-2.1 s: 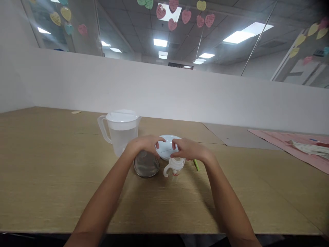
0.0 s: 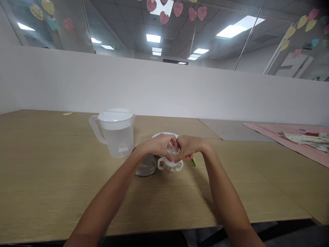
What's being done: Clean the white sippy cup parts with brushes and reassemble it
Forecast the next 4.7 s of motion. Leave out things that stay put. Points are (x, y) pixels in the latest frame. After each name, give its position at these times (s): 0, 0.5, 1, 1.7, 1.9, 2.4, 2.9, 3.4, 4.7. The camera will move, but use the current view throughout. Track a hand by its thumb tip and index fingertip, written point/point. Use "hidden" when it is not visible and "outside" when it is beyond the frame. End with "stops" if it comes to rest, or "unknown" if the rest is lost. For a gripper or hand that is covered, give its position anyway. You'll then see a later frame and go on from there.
clear dome cap: (173, 148) (173, 152) (172, 150) (173, 145) (174, 136) hidden hidden hidden hidden
left hand: (174, 162)/(175, 148) (170, 159)/(173, 127) (168, 170)/(164, 159) (166, 172)/(160, 160) (167, 172)/(163, 162) stops
right hand: (175, 165)/(178, 156) (179, 159)/(175, 143) (173, 159)/(165, 151) (174, 152)/(169, 144) (178, 141)/(174, 133) (174, 154)/(171, 148) (167, 160)/(176, 156) (170, 164)/(172, 155) (179, 147)/(166, 147)

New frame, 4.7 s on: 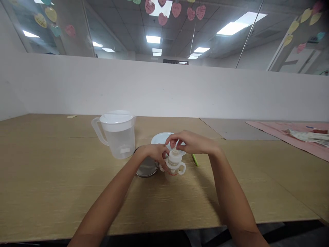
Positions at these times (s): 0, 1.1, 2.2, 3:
white screw collar ring: (175, 157) (188, 124) (173, 132) hidden
clear silicone spout: (175, 150) (193, 119) (176, 126) hidden
left hand: (168, 172)/(166, 163) (169, 144)/(167, 147) (178, 139)/(179, 128) (168, 150)/(167, 145)
right hand: (180, 148)/(167, 147) (195, 116)/(194, 113) (174, 121)/(170, 130) (178, 144)/(179, 139)

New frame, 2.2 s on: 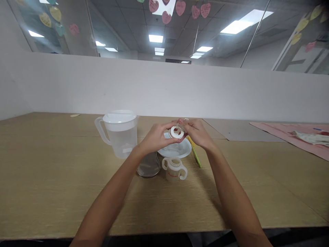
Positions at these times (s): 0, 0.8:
left hand: (182, 140)/(183, 129) (171, 150)/(169, 146)
right hand: (177, 121)/(173, 130) (181, 144)/(181, 139)

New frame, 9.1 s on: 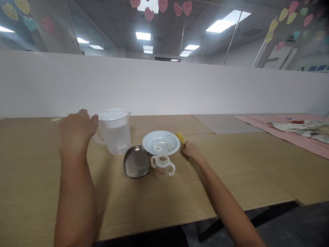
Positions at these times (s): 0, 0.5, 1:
yellow sponge brush with green handle: (182, 141) (183, 131) (176, 128)
right hand: (185, 151)/(185, 147) (189, 140)/(188, 137) (182, 136)/(183, 142)

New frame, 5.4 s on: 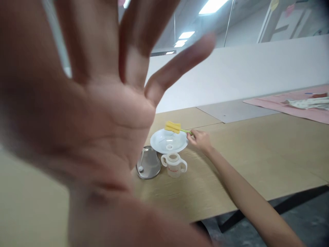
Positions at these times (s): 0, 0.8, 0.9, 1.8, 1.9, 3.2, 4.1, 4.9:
clear dome cap: (170, 139) (170, 139) (170, 139) (170, 139) (170, 139) (170, 139) (163, 129) (156, 141)
yellow sponge brush with green handle: (179, 129) (181, 128) (181, 128) (181, 129) (180, 129) (182, 130) (182, 129) (175, 140)
right hand: (189, 134)/(191, 137) (190, 132)/(192, 136) (190, 132)/(192, 136) (189, 134)/(192, 138) (189, 134)/(192, 138) (190, 135)/(194, 139) (190, 134)/(194, 138) (185, 141)/(188, 143)

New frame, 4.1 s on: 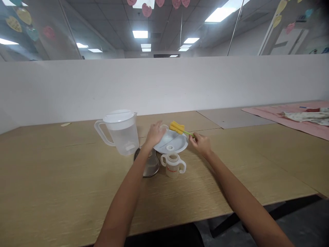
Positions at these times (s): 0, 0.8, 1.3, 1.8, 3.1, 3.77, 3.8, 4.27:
clear dome cap: (164, 130) (156, 140) (149, 161) hidden (149, 161) stops
white screw collar ring: (170, 148) (170, 148) (170, 148) (170, 148) (171, 133) (145, 148) (145, 149) (147, 152)
yellow sponge brush with green handle: (182, 130) (174, 141) (179, 133) (181, 131) (180, 135) stops
left hand: (163, 131)/(162, 124) (156, 147)/(158, 137) (154, 165)/(150, 158) (167, 142)/(167, 142) (172, 138)/(167, 131) (145, 153)/(148, 147) (145, 154)/(147, 148) (149, 155)/(152, 151)
right hand: (190, 137)/(193, 140) (185, 142)/(187, 145) (188, 138)/(190, 141) (189, 136)/(191, 140) (187, 140)/(187, 142) stops

